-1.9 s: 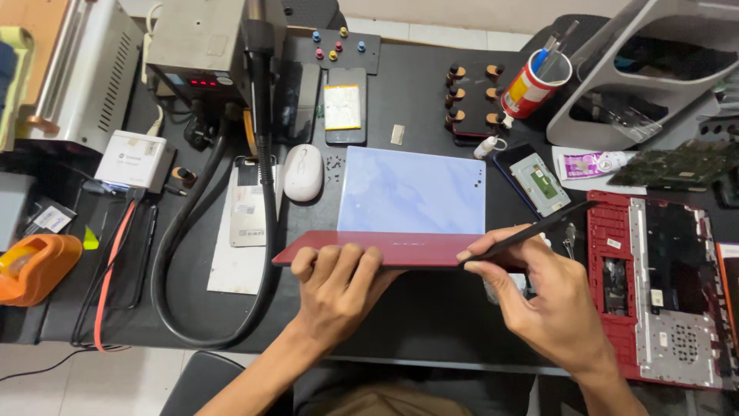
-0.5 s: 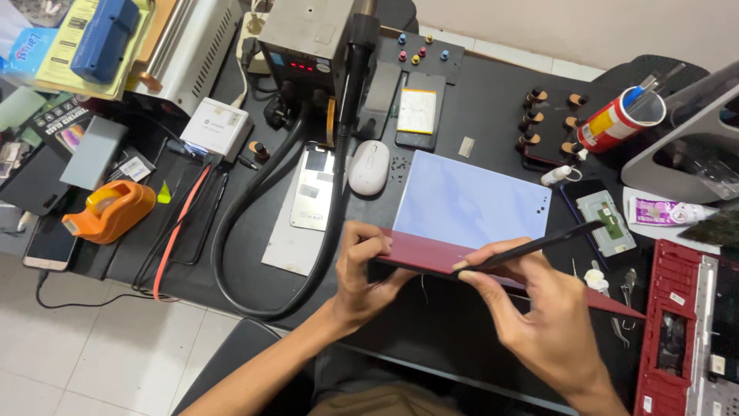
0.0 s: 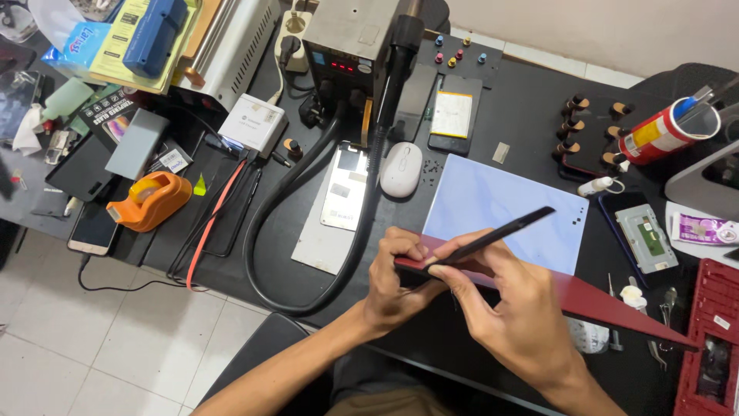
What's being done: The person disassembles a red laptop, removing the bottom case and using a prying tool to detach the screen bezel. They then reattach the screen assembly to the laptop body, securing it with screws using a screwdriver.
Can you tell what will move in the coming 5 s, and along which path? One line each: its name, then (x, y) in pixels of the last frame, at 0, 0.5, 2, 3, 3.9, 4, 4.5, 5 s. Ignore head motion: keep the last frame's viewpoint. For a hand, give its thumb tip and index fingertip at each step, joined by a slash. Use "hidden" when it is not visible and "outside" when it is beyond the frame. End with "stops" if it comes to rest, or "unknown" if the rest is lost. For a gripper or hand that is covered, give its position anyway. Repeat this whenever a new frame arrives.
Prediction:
red laptop screen assembly: (548, 295) (548, 294) (561, 313) (513, 357) (515, 365) (515, 365) (514, 366) (509, 368)
black screen bezel: hidden hidden (585, 388) (568, 403) (568, 408) (567, 409) (566, 410) (560, 411)
black prying tool: (491, 237) (452, 251) outside (641, 357) (589, 250) (583, 248) (575, 249) (582, 259)
left hand: (456, 278)/(417, 251) (449, 275)/(424, 252) (593, 289)/(591, 256) (514, 295)/(501, 269) (511, 294)/(502, 276) (513, 295)/(502, 277) (511, 296)/(501, 278) (504, 295)/(494, 278)
right hand: (441, 273)/(444, 251) (420, 272)/(421, 254) (689, 344)/(665, 322) (590, 342)/(586, 324) (562, 272)/(552, 265) (556, 271)/(548, 265) (548, 270)/(542, 265) (556, 284)/(553, 281)

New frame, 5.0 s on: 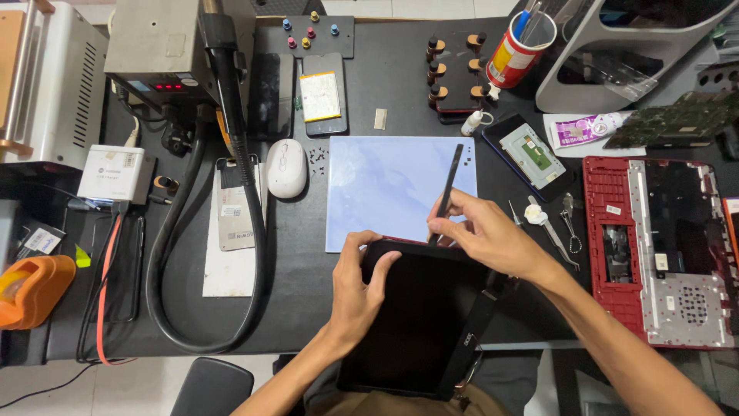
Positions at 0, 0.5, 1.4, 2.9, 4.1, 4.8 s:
black screen bezel: (468, 340) (474, 338) (478, 338) (473, 338) (483, 339) (481, 340)
black prying tool: (447, 192) (495, 191) (525, 219) (510, 208) (525, 209) (538, 209)
left hand: (393, 252)/(378, 240) (405, 253)/(386, 232) (431, 263)/(430, 239) (425, 259)/(427, 242) (472, 274)/(483, 249) (476, 269)/(480, 249)
right hand: (432, 224)/(432, 221) (483, 207)/(473, 207) (508, 200)/(523, 206) (492, 227)/(491, 224) (509, 228)/(503, 230) (521, 232)/(514, 234)

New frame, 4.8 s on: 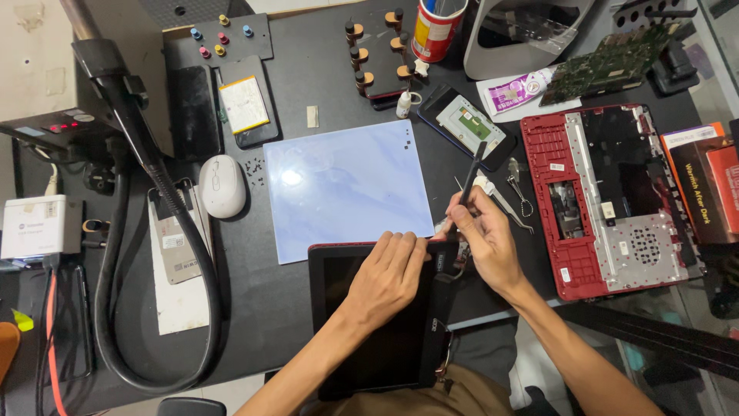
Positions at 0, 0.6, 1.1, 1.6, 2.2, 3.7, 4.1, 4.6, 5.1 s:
red laptop screen assembly: (381, 320) (381, 321) (379, 321) (372, 316) (362, 330) (355, 300) (356, 300) (352, 290) (347, 283)
black screen bezel: (434, 326) (434, 327) (434, 327) (429, 318) (400, 316) (382, 272) (385, 273) (372, 252) (365, 230)
black prying tool: (469, 185) (482, 193) (489, 217) (481, 210) (450, 209) (443, 231) (449, 237) (464, 243) (487, 212)
left hand: (421, 256)/(420, 235) (421, 260)/(420, 238) (414, 264)/(422, 235) (407, 253)/(422, 223) (332, 223)/(335, 211) (295, 206)/(296, 196) (299, 205)/(299, 196) (279, 200)/(280, 188) (284, 209)/(266, 186)
right hand: (456, 211)/(452, 213) (467, 213)/(462, 213) (475, 223)/(472, 222) (464, 214)/(461, 211) (413, 227)/(418, 217) (405, 253)/(413, 247) (408, 260)/(417, 257) (436, 268)/(442, 264) (454, 218)/(462, 217)

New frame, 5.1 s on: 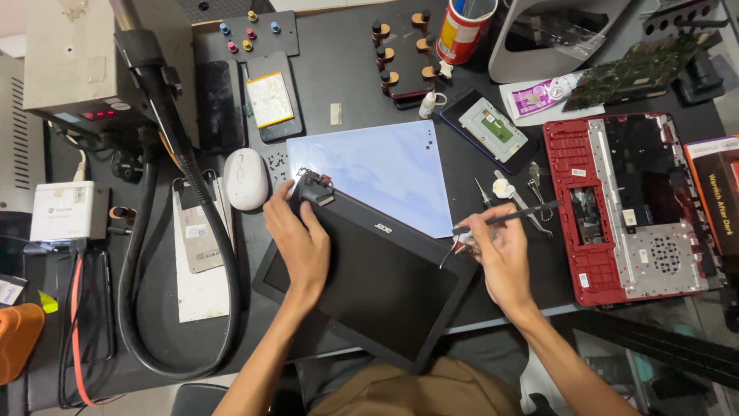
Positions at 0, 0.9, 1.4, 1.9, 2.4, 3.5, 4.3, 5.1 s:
red laptop screen assembly: (364, 281) (368, 261) (364, 244) (360, 240) (367, 238) stops
black screen bezel: (383, 229) (388, 203) (368, 189) (362, 188) (364, 185) (364, 185) (358, 179) (426, 195)
black prying tool: (508, 216) (519, 193) (499, 167) (483, 183) (533, 262) (486, 249) (485, 271) (485, 271)
left hand: (307, 205)/(290, 182) (407, 247)/(407, 210) (366, 321)/(376, 290) (366, 315)/(381, 282) (399, 313)/(386, 287) (449, 302)/(431, 285) (456, 291)/(429, 276) (518, 378)/(485, 322)
right hand: (475, 221)/(482, 219) (485, 191)/(490, 191) (466, 163)/(472, 164) (452, 178)/(451, 169) (516, 247)/(517, 236) (487, 259)/(497, 253) (455, 214)/(457, 182) (535, 224)/(519, 233)

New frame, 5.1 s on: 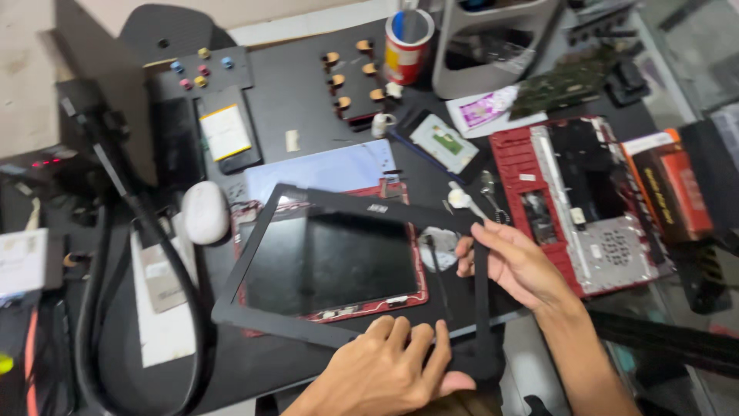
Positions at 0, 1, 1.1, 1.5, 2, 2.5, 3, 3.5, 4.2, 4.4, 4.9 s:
black screen bezel: (376, 209) (530, 195) (526, 193) (533, 206) (557, 170) (619, 180) (624, 193) (626, 195) (625, 192) (631, 191) (631, 188)
left hand: (465, 381)/(431, 329) (545, 166)/(546, 151) (540, 168)/(541, 153) (537, 173)/(527, 175) (549, 160)/(556, 152) (568, 134)/(590, 79) (492, 138)/(505, 121) (507, 135)/(515, 108) (504, 134)/(507, 114) (508, 132)/(508, 117) (502, 129)/(506, 117)
right hand: (480, 228)/(468, 238) (594, 328)/(570, 287) (595, 326)/(571, 289) (583, 323)/(567, 286) (658, 294)/(698, 263) (620, 305)/(611, 283) (590, 301)/(596, 291) (591, 302)/(599, 304) (602, 295)/(639, 291) (607, 293)/(646, 288) (605, 291)/(645, 285)

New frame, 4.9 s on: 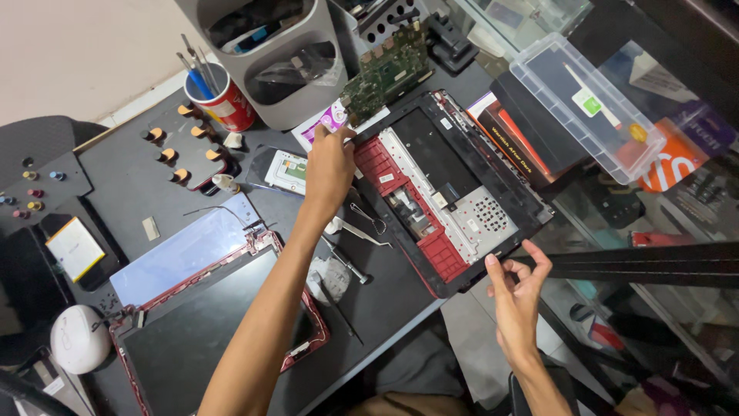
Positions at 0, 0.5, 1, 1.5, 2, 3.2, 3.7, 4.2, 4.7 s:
black precision screwdriver: (348, 261) (348, 261) (348, 261) (348, 261) (348, 261) (120, 318) (103, 331) (113, 326) (128, 327)
left hand: (350, 146)/(350, 133) (346, 147)/(350, 132) (349, 149)/(352, 129) (288, 206)/(289, 187) (222, 333)/(194, 302) (104, 383)/(66, 370) (133, 372)/(94, 356) (130, 375)/(95, 355) (104, 376)/(86, 377)
right hand: (491, 262)/(524, 242) (487, 265)/(525, 245) (493, 262)/(531, 245) (418, 296)/(420, 287) (315, 273)/(321, 253) (76, 360)/(72, 337) (62, 367)/(55, 346) (73, 357)/(74, 339) (89, 340)/(91, 323)

